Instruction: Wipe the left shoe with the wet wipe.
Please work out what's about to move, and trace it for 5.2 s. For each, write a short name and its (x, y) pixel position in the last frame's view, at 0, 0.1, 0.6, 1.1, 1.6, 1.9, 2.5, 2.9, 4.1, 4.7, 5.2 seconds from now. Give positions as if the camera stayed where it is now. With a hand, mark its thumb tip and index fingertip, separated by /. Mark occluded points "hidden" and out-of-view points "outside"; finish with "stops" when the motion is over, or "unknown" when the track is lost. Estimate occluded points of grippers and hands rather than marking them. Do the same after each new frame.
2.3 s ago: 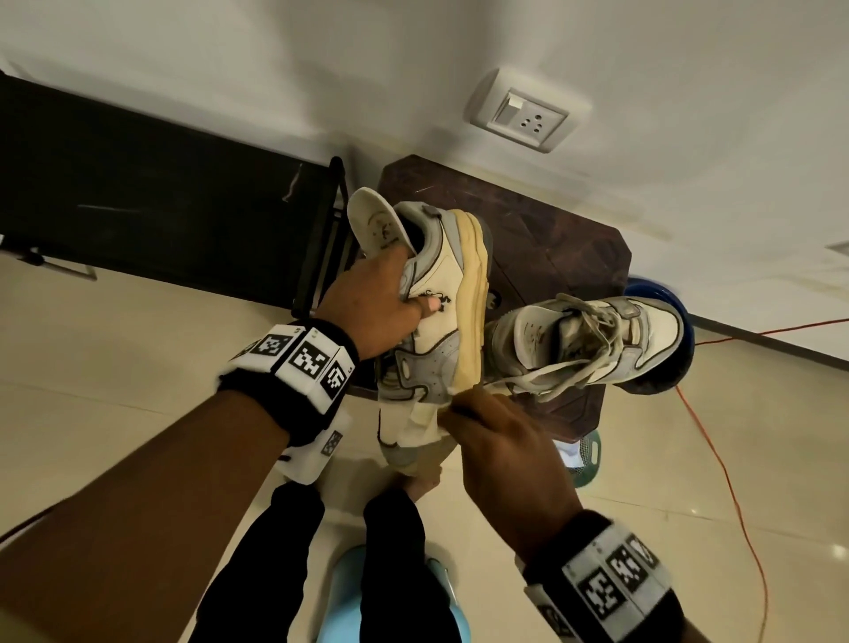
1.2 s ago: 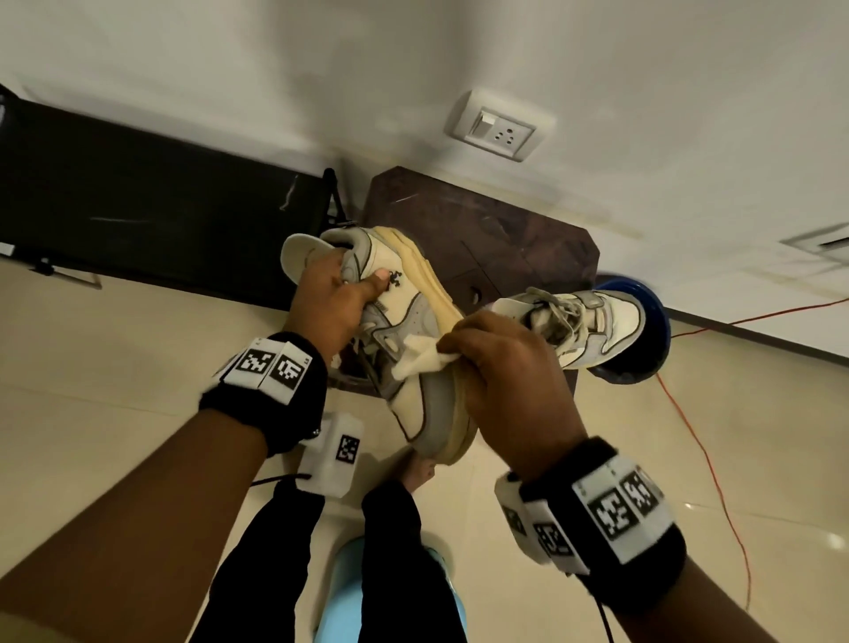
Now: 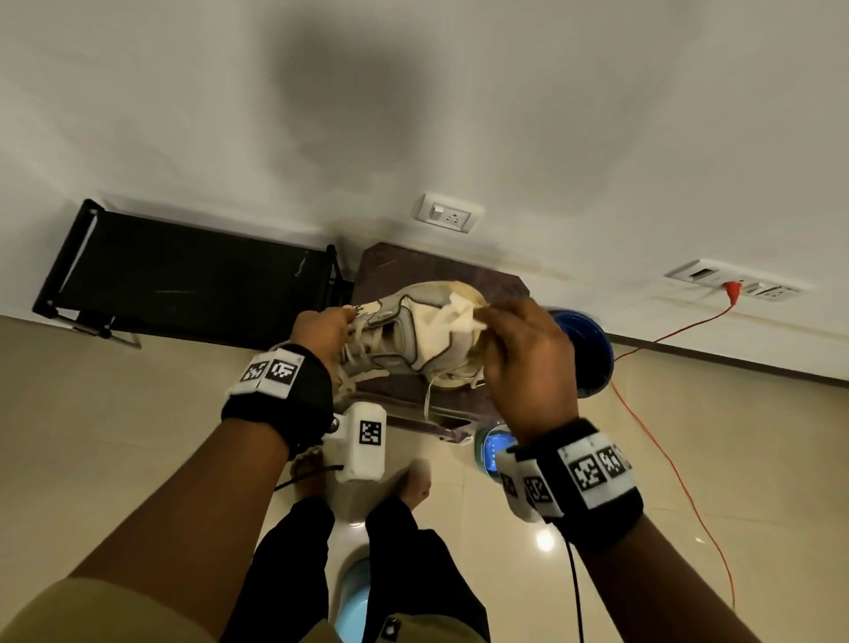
grey and white sneaker: (398, 339) (407, 344) (405, 364) (405, 356) (388, 357) (384, 357) (403, 365) (416, 373) (398, 364) (394, 324) (395, 325)
white wet wipe: (448, 322) (460, 313) (433, 333) (435, 340) (429, 354) (434, 353) (463, 356) (485, 338) (411, 355) (413, 340) (420, 351)
left hand: (359, 310)/(354, 319) (381, 325)/(392, 332) (385, 364)/(392, 375) (398, 351)/(400, 355) (401, 347)/(355, 322) (398, 352)/(354, 314) (413, 362)/(374, 330) (443, 367)/(435, 356) (373, 363)/(386, 360) (367, 315)/(382, 309) (391, 323)/(404, 321)
right hand: (490, 332)/(476, 316) (508, 323)/(495, 303) (456, 361)/(455, 348) (456, 363)/(453, 351) (449, 358)/(445, 347) (463, 351)/(453, 346) (512, 370)/(496, 358) (544, 360)/(534, 345) (418, 365)/(412, 357) (409, 329)/(408, 317) (419, 341)/(417, 330)

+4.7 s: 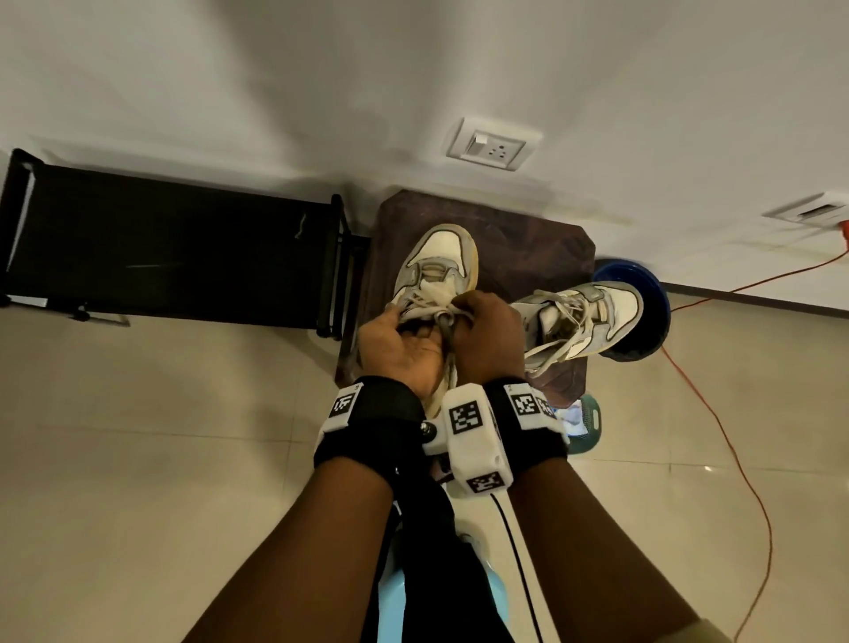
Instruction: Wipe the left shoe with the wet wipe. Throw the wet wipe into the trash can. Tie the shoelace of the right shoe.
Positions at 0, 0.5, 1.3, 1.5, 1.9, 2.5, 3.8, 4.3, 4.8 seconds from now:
grey and white sneaker: (570, 325) (570, 325) (570, 325) (570, 325) (570, 325) (570, 325) (573, 326) (564, 323) (545, 316)
white wet wipe: (444, 310) (452, 322) (533, 398) (574, 416) (599, 392) (606, 317) stops
left hand: (401, 301)/(420, 289) (435, 310)/(450, 305) (590, 415)/(602, 405) (638, 433)/(651, 430) (667, 389)/(664, 373) (665, 354)/(666, 332) (537, 369)/(527, 333) (537, 327)/(521, 292) (559, 346)/(544, 316)
right hand: (459, 315)/(455, 298) (470, 328)/(465, 312) (615, 421)/(611, 425) (670, 439)/(679, 431) (679, 395)/(685, 392) (686, 353)/(687, 339) (570, 381)/(565, 368) (544, 345)/(553, 368) (587, 355)/(590, 354)

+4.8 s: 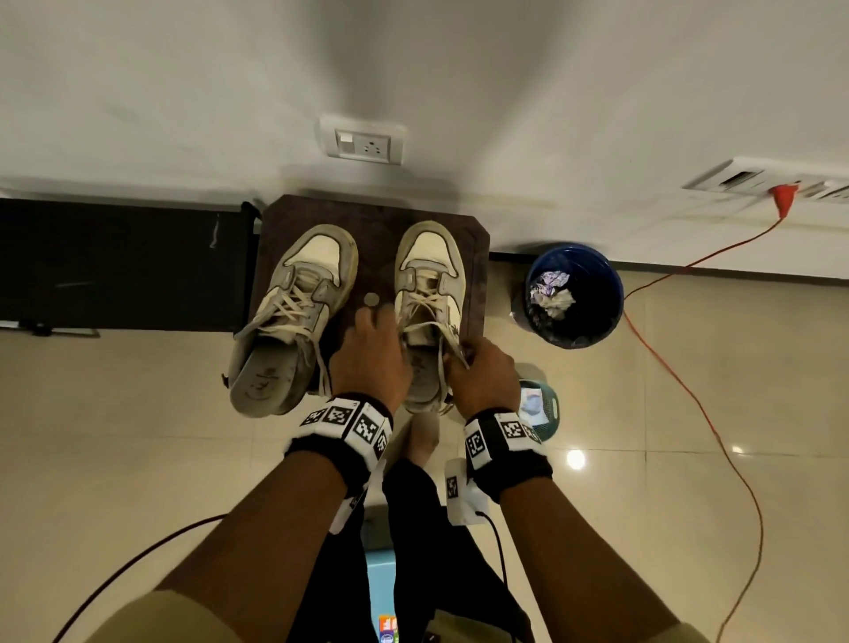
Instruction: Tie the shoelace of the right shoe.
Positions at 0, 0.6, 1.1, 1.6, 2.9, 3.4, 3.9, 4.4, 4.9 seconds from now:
left hand: (405, 345)/(395, 315) (393, 308)/(388, 314) (392, 309)/(391, 316) (413, 322)/(411, 323) (384, 314)/(384, 293) (386, 306)/(355, 281) (404, 301)/(405, 323) (395, 284)/(406, 282) (444, 265)/(451, 264)
right hand: (445, 351)/(457, 349) (465, 336)/(470, 361) (426, 356)/(435, 359) (436, 349)/(432, 349) (427, 319)/(429, 326) (468, 277)/(488, 273) (450, 295)/(445, 313) (492, 268)/(479, 280) (426, 301)/(412, 305)

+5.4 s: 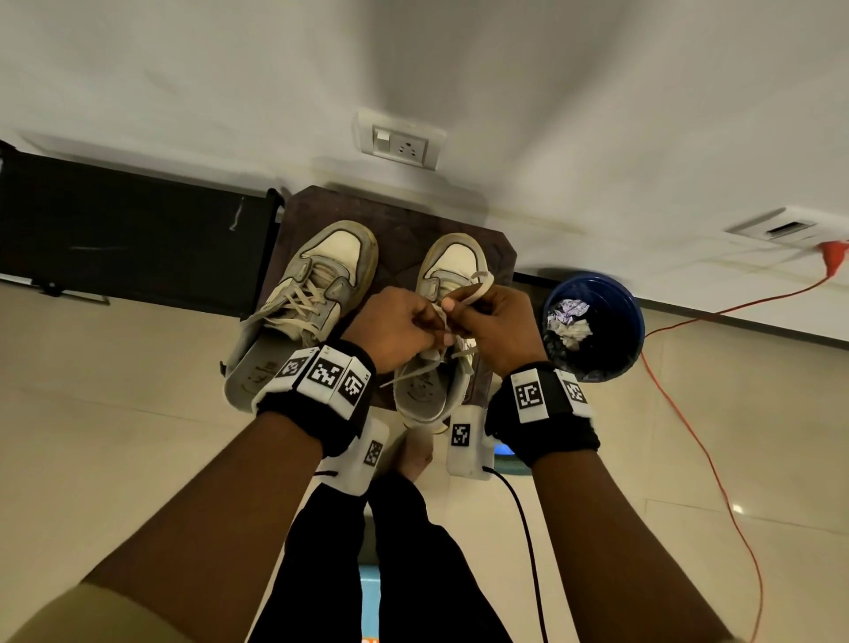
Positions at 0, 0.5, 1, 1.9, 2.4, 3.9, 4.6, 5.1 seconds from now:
left hand: (450, 338)/(445, 333) (423, 301)/(428, 272) (351, 310)/(349, 293) (397, 324)/(395, 326) (418, 310)/(431, 309) (447, 314)/(452, 310) (446, 324)/(430, 321) (408, 313)/(408, 317)
right hand: (447, 301)/(446, 300) (451, 303)/(449, 303) (504, 342)/(500, 354) (475, 348)/(474, 354) (465, 318)/(455, 314) (454, 311)/(450, 313) (450, 318)/(450, 316) (471, 333)/(470, 341)

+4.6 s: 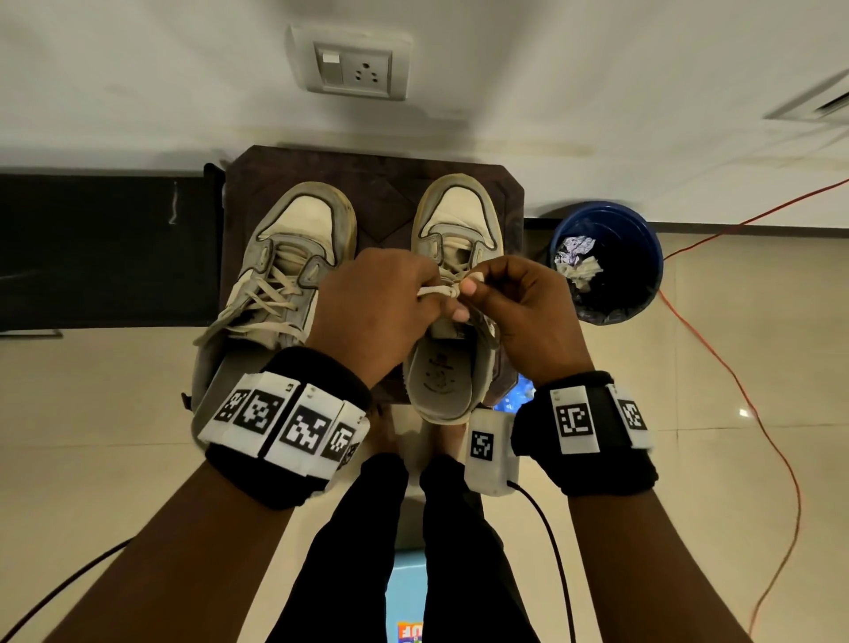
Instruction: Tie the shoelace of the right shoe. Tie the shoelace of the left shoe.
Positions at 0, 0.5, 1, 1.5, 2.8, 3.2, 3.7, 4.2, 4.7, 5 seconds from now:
grey and white sneaker: (276, 298) (276, 298) (276, 298) (276, 298) (255, 298) (243, 311) (276, 305) (292, 300) (295, 310) (289, 312)
grey and white sneaker: (454, 298) (451, 296) (447, 295) (440, 294) (380, 277) stops
left hand: (465, 293)/(442, 292) (411, 286)/(412, 292) (402, 283)/(397, 287) (382, 332)/(385, 304) (293, 357)/(301, 317) (204, 274)/(241, 292) (224, 279)/(254, 304) (286, 313)/(280, 284) (298, 311)/(287, 296) (261, 293)/(276, 300)
right hand: (467, 284)/(467, 282) (495, 297)/(494, 308) (501, 301)/(499, 311) (462, 315)/(470, 282) (271, 298)/(298, 343) (286, 226)/(255, 256) (275, 244)/(308, 254) (335, 288)/(335, 305) (320, 296)/(320, 321) (332, 285)/(318, 278)

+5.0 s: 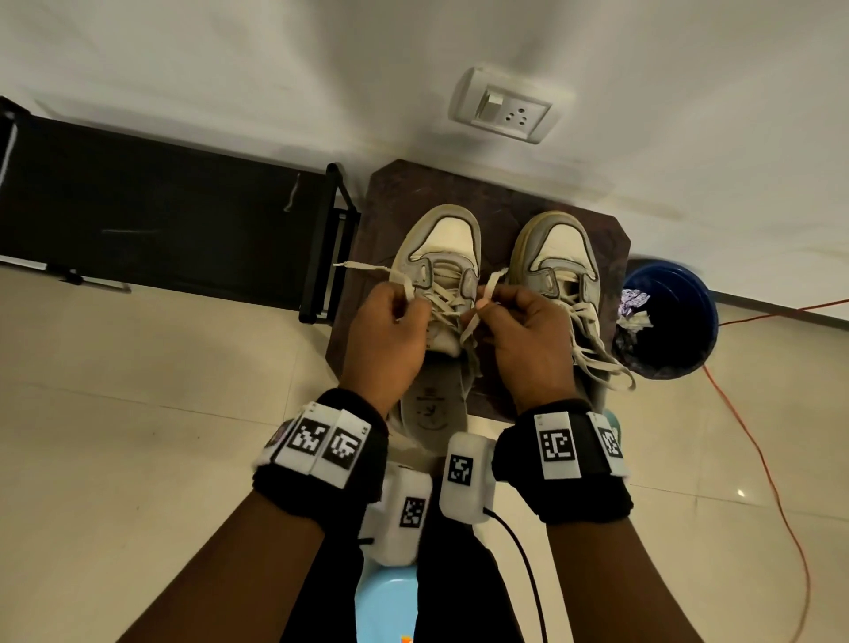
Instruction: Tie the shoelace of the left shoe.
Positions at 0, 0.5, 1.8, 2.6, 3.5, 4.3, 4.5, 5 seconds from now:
left hand: (421, 294)/(427, 303) (492, 286)/(501, 279) (447, 298)/(446, 244) (346, 326)/(348, 288) (389, 321)/(388, 335) (459, 309)/(468, 289) (465, 304)/(457, 276) (455, 292)/(467, 284)
right hand: (481, 299)/(471, 291) (453, 317)/(440, 320) (474, 281)/(464, 275) (529, 313)/(556, 289) (488, 318)/(484, 345) (466, 309)/(459, 277) (465, 312)/(460, 288) (465, 293)/(456, 294)

